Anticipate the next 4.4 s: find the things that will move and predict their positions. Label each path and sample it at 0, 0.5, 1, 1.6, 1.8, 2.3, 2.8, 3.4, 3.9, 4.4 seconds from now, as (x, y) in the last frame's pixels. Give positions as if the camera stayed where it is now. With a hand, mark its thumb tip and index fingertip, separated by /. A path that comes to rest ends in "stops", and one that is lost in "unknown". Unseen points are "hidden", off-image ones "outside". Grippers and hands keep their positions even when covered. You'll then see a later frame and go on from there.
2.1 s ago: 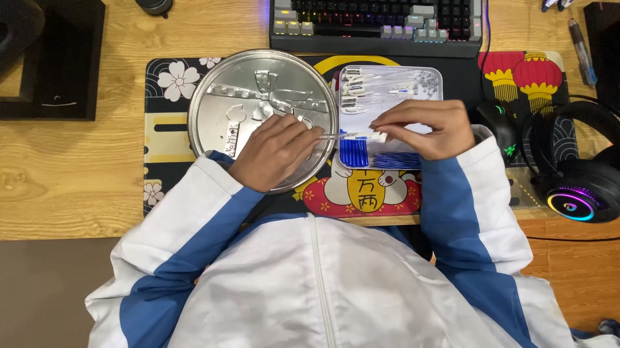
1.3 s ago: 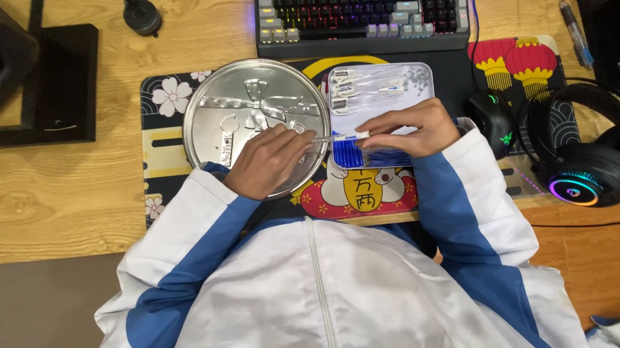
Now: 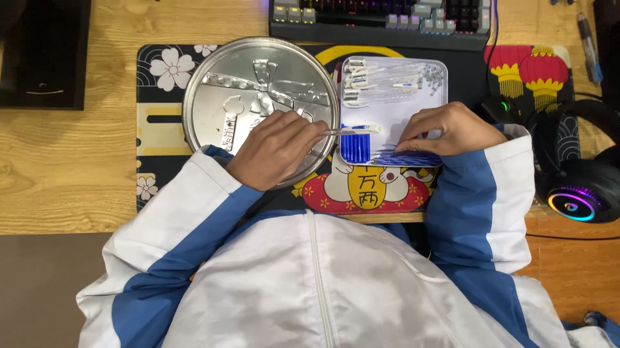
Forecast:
clear pen barrel with white clip: (343, 131) (348, 131) (344, 127) (344, 118) (342, 117) (343, 118) (342, 118) (344, 121) stops
thin blue ink refill: (399, 151) (411, 120) (440, 119) (334, 120) (333, 119) (334, 120) (333, 119) (334, 122) hidden hidden
blue pen plunger tube: hidden hidden hidden hidden hidden hidden (369, 144) (371, 143) (409, 112) (405, 113)
left hand: (319, 134)/(323, 133) (314, 134)/(324, 127) (316, 132)/(321, 128) (312, 127)/(320, 120) (310, 127)/(318, 119) (312, 127)/(319, 122) (310, 126)/(319, 121) (313, 129)/(323, 121) stops
right hand: (400, 151)/(395, 147) (404, 132)/(396, 124) (415, 121)/(395, 130) (377, 135)/(375, 122) (373, 142)/(371, 124) (375, 142)/(371, 124) (378, 141)/(374, 125) (370, 142)/(372, 130) (393, 117)/(391, 114) (387, 116)/(383, 112)

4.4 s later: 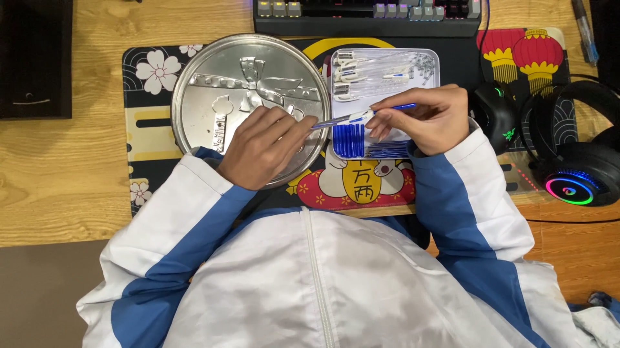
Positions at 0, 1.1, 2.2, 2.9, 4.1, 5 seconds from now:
clear pen barrel with white clip: (337, 121) (345, 149) (343, 130) (344, 155) (335, 116) (337, 128)
blue pen plunger tube: (395, 109) (392, 158) (391, 126) hidden (392, 105) (380, 121)
left hand: (306, 130)/(316, 120) (313, 139)/(324, 129) (306, 134)/(318, 123) (314, 143)/(325, 134) (305, 128)/(312, 114) (305, 134)/(315, 122)
right hand: (377, 113)/(373, 109) (414, 164)/(358, 151) (383, 126)/(354, 116) (383, 166)/(348, 157) (415, 104)/(389, 103) (395, 124)/(370, 114)

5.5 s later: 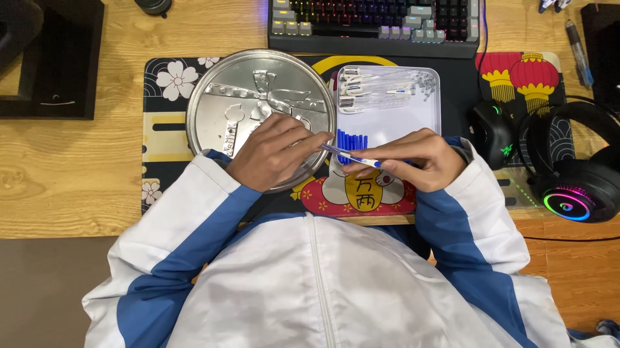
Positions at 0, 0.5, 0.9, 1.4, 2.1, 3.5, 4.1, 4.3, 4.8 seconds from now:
clear pen barrel with white clip: (345, 154) (345, 156) (342, 157) (338, 167) (340, 170) (314, 111) (319, 110) stops
blue pen plunger tube: (376, 163) (389, 161) (389, 158) (385, 165) (380, 175) hidden hidden hidden hidden
left hand: (317, 146)/(327, 137) (322, 151)/(331, 140) (324, 158)/(332, 144) (327, 160)/(329, 150) (329, 167)/(327, 162) (320, 133)/(315, 106) (323, 136)/(326, 115) stops
right hand: (386, 163)/(357, 155) (368, 175)/(347, 153) (361, 161)/(345, 153) (379, 174)/(348, 164) (365, 180)/(346, 168) (365, 127)/(356, 117) (386, 112)/(378, 104) (381, 116)/(374, 113) (376, 123)/(373, 116)

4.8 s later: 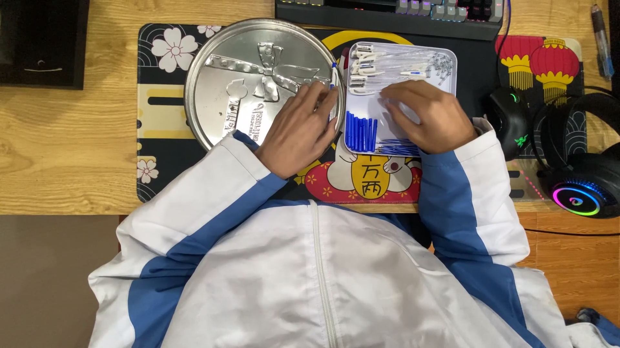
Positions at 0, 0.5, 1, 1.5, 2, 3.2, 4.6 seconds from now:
clear pen barrel with white clip: (380, 91) (380, 91) (387, 110) (393, 110) (377, 125) (373, 122) (372, 124)
left hand: (334, 119)/(337, 91) (331, 118)/(337, 92) (332, 117)/(340, 90) (338, 114)/(352, 91) (352, 133)/(367, 116) (343, 129)/(358, 113) (343, 134)/(361, 119)
right hand: (388, 105)/(386, 97) (387, 107)/(383, 99) (385, 110)/(384, 103) (387, 108)/(387, 100) (378, 130)/(377, 123) (440, 85)/(442, 79) (436, 91)/(427, 73)

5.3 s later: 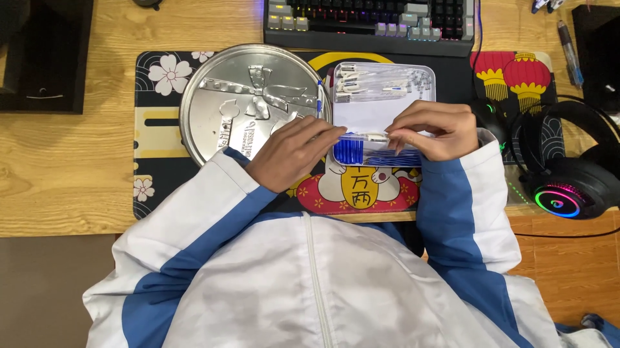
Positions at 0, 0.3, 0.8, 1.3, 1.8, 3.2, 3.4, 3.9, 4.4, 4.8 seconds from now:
thin blue ink refill: hidden hidden hidden hidden hidden (398, 136) (407, 119) (421, 116) (430, 115) (448, 113)
left hand: (331, 144)/(344, 133) (331, 142)/(344, 130) (332, 142)/(345, 128) (332, 140)/(344, 128) (332, 141)/(343, 125) (331, 141)/(343, 127) (331, 142)/(344, 127) (332, 142)/(343, 127) (331, 140)/(343, 125) (332, 137)/(338, 122)
right hand: (392, 136)/(389, 132) (395, 132)/(395, 130) (396, 132)/(393, 129) (385, 137)/(384, 134) (385, 145)/(381, 130) (401, 142)/(392, 128) (409, 125)/(398, 105) (414, 111)/(409, 106) (427, 117)/(407, 118) (442, 115)/(423, 113)

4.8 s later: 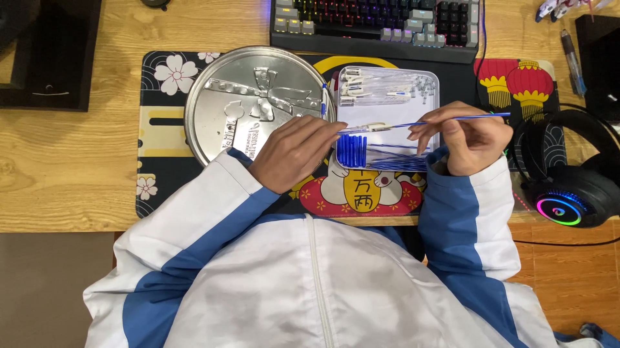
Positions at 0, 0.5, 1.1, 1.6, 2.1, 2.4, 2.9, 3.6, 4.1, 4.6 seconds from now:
thin blue ink refill: (451, 119) (433, 124) (354, 135) (354, 135) hidden hidden hidden hidden hidden hidden
blue pen plunger tube: hidden hidden hidden hidden (368, 150) (368, 152) (366, 154) (389, 131) (400, 113) (404, 123)
right hand: (445, 120)/(426, 118) (428, 125)/(411, 126) (368, 140)/(363, 129) (369, 145)/(362, 128) (377, 140)/(366, 122) (375, 141)/(367, 123) (371, 147)/(363, 128) (399, 112)/(398, 88) (397, 116)/(400, 103) (390, 126)/(392, 115)

